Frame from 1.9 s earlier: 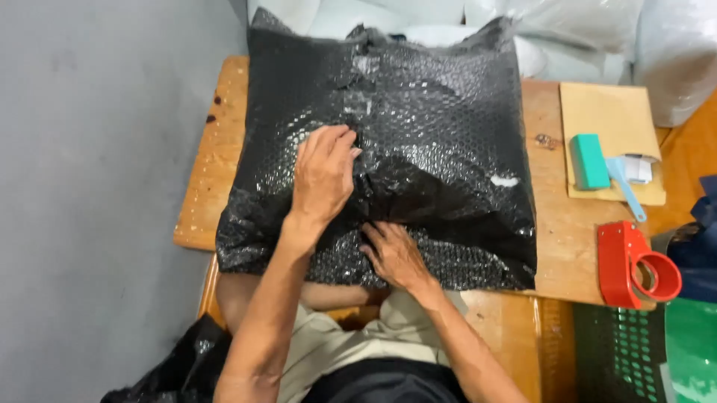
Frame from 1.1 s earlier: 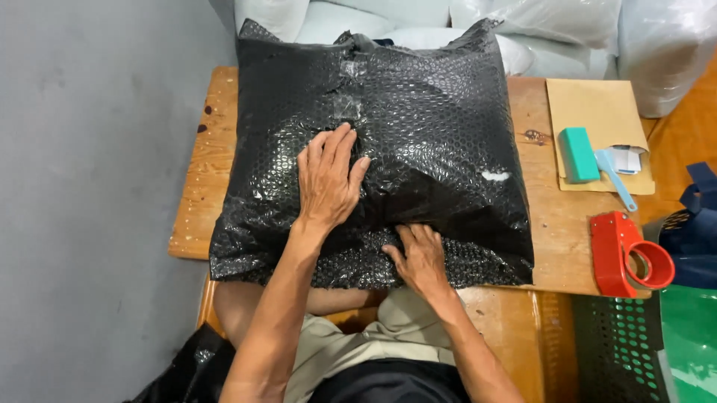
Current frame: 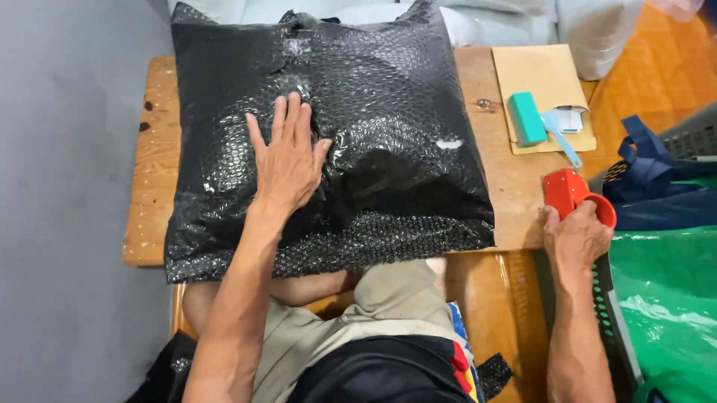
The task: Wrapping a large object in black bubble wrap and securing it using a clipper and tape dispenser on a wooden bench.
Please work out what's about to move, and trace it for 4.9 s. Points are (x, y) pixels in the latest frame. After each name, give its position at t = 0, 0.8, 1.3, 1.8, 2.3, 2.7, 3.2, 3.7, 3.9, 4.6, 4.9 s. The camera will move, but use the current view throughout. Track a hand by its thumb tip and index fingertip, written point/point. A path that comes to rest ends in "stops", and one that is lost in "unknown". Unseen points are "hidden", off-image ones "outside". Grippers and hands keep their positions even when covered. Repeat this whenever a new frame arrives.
red tape dispenser: (574, 197) (396, 281) (354, 289) (351, 300) (357, 292) (357, 293) (357, 291) (358, 291) stops
left hand: (327, 142)/(303, 104) (320, 250)/(348, 221) (336, 262)/(329, 239) (325, 266)/(322, 242) (331, 261)/(321, 237) (351, 278)/(318, 235) (348, 272)/(315, 233) (330, 258)/(315, 232) (349, 271)/(319, 232) (350, 270)/(319, 233) (355, 279)/(314, 228)
right hand: (552, 208)/(580, 215) (405, 296)/(408, 282) (356, 336)/(371, 302) (366, 332)/(374, 305) (361, 329)/(374, 306) (360, 327)/(375, 307) (355, 326)/(371, 308) (362, 328)/(375, 308) (361, 328)/(376, 310) (357, 324)/(374, 314) (360, 329)/(379, 309)

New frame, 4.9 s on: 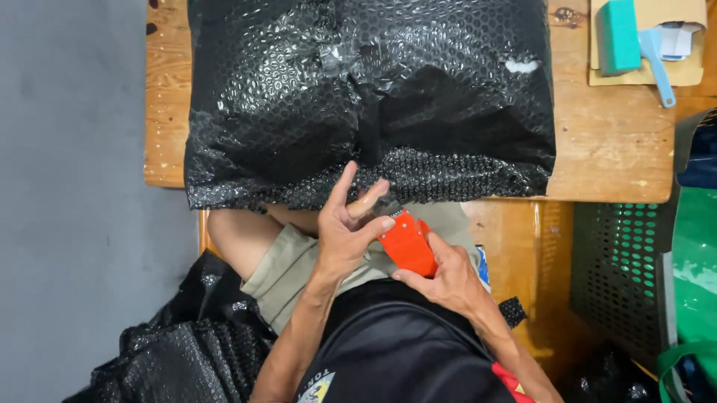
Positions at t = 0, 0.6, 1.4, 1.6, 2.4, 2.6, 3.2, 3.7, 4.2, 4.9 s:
red tape dispenser: (408, 244) (409, 244) (424, 256) (434, 263) (492, 258) (598, 226) (629, 148) (634, 168) stops
strip of clear tape: hidden hidden hidden hidden hidden hidden hidden (446, 193) (460, 183) (344, 2)
left hand: (395, 226)/(352, 165) (376, 203)/(357, 164) (413, 228)/(420, 203) (424, 229)/(441, 206) (496, 288)/(511, 284) (425, 255)/(426, 162) (348, 225)/(416, 155) (362, 299)/(407, 175) (389, 229)/(320, 107) (383, 77)/(323, 5)
right hand: (395, 277)/(417, 259) (401, 275)/(418, 257) (408, 275)/(414, 263) (420, 280)/(419, 262) (480, 274)/(481, 257) (563, 234)/(587, 242) (625, 153)/(656, 136) (450, 206)/(455, 180) (487, 179)/(531, 171) outside

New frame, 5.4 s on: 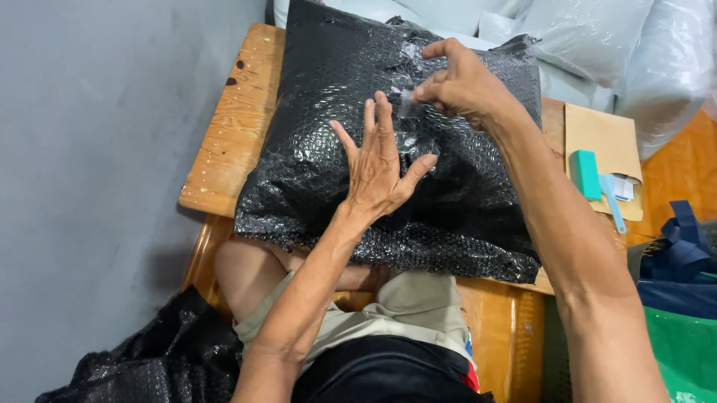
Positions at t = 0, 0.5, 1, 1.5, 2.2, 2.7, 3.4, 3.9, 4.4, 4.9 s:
strip of clear tape: (406, 104) (406, 107) (409, 106) (416, 100) (425, 97) stops
left hand: (431, 158)/(384, 100) (429, 161)/(384, 103) (434, 159)/(396, 100) (444, 160)/(403, 100) (445, 155)/(414, 92) (433, 142)/(413, 81) (435, 165)/(425, 105) (436, 179)/(410, 120) (380, 219)/(376, 203) (393, 243)/(387, 221)
right hand: (419, 95)/(424, 56) (416, 97)/(425, 58) (415, 100)/(432, 56) (419, 89)/(459, 43) (425, 110)/(460, 63) (413, 111)/(452, 72) (446, 120)/(462, 81) (448, 157)/(483, 122) (413, 238)/(423, 216) (569, 276)/(599, 275)

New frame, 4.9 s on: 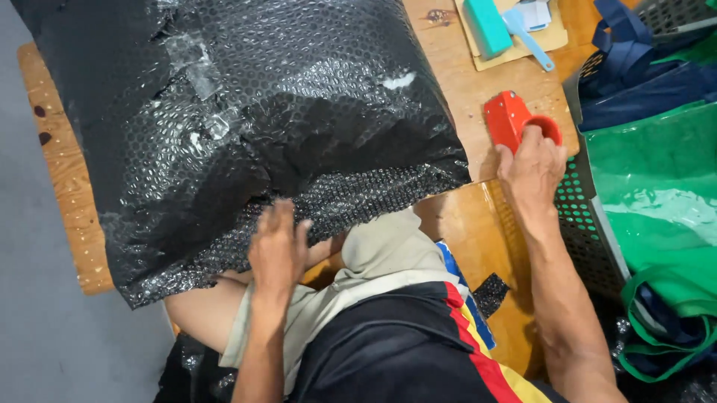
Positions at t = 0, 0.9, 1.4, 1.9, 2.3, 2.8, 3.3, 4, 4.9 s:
red tape dispenser: (516, 123) (366, 269) (355, 278) (370, 271) (364, 278) (364, 275) (379, 266) (522, 152) (505, 113)
left hand: (307, 225)/(289, 206) (317, 249)/(306, 218) (309, 249)/(298, 226) (304, 247)/(295, 223) (302, 246)/(290, 219) (300, 244)/(286, 219) (347, 261)/(323, 234) (412, 312)/(372, 250) (309, 274)/(359, 201)
right hand: (498, 149)/(524, 136) (374, 295)/(374, 273) (358, 318)/(365, 286) (365, 314)/(373, 287) (363, 320)/(372, 290) (365, 317)/(375, 289) (363, 292)/(384, 277) (496, 173)/(534, 156) (391, 231)/(389, 222)

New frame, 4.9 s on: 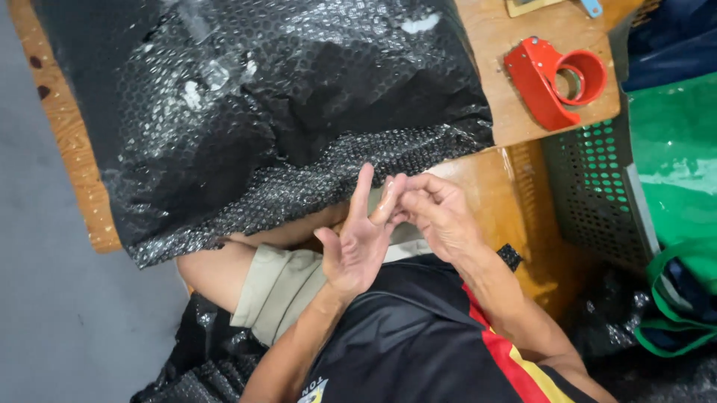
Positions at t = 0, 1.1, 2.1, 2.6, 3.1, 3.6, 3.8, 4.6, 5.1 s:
black bubble-wrapped package: (263, 90) (263, 90) (272, 82) (263, 78) (271, 84) (270, 81) (271, 82) (270, 82) (270, 76)
left hand: (310, 237)/(370, 163) (393, 239)/(340, 167) (241, 213)/(252, 229) (161, 223)/(81, 266) (157, 208)/(131, 220) (173, 212)/(133, 228) (164, 220)/(116, 227) (152, 202)/(132, 205) (292, 145)/(294, 130)
right hand: (403, 198)/(401, 189) (512, 134)/(519, 146) (335, 224)/(330, 204) (271, 164)/(282, 143) (196, 207)/(191, 191) (190, 194)/(168, 180) (197, 194)/(175, 179) (288, 157)/(296, 138) (320, 159)/(316, 137)

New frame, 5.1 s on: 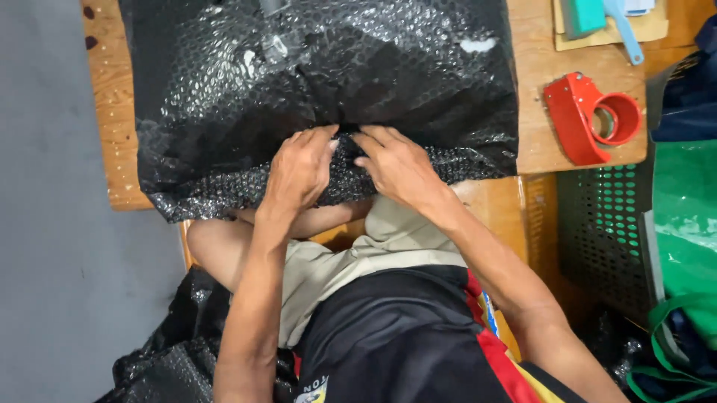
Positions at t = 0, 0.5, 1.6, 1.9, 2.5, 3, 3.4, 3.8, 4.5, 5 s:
black bubble-wrapped package: (323, 73) (322, 70) (310, 65) (314, 66) (314, 64) (312, 65) (314, 64) (309, 67) (333, 70) (338, 60)
left hand: (334, 144)/(337, 129) (410, 140)/(423, 133) (455, 132)/(445, 121) (467, 127)/(444, 105) (480, 117)/(457, 108) (477, 121)/(454, 113) (475, 117)/(456, 114) (468, 114)/(453, 108) (473, 124)/(473, 128) (357, 110)/(362, 120)
right hand: (357, 162)/(356, 139) (412, 141)/(414, 129) (492, 170)/(507, 161) (492, 171)/(516, 165) (487, 163)/(515, 156) (486, 168)/(490, 148) (474, 178)/(507, 160) (474, 176)/(474, 157) (449, 174)/(445, 182) (449, 169)/(449, 176)

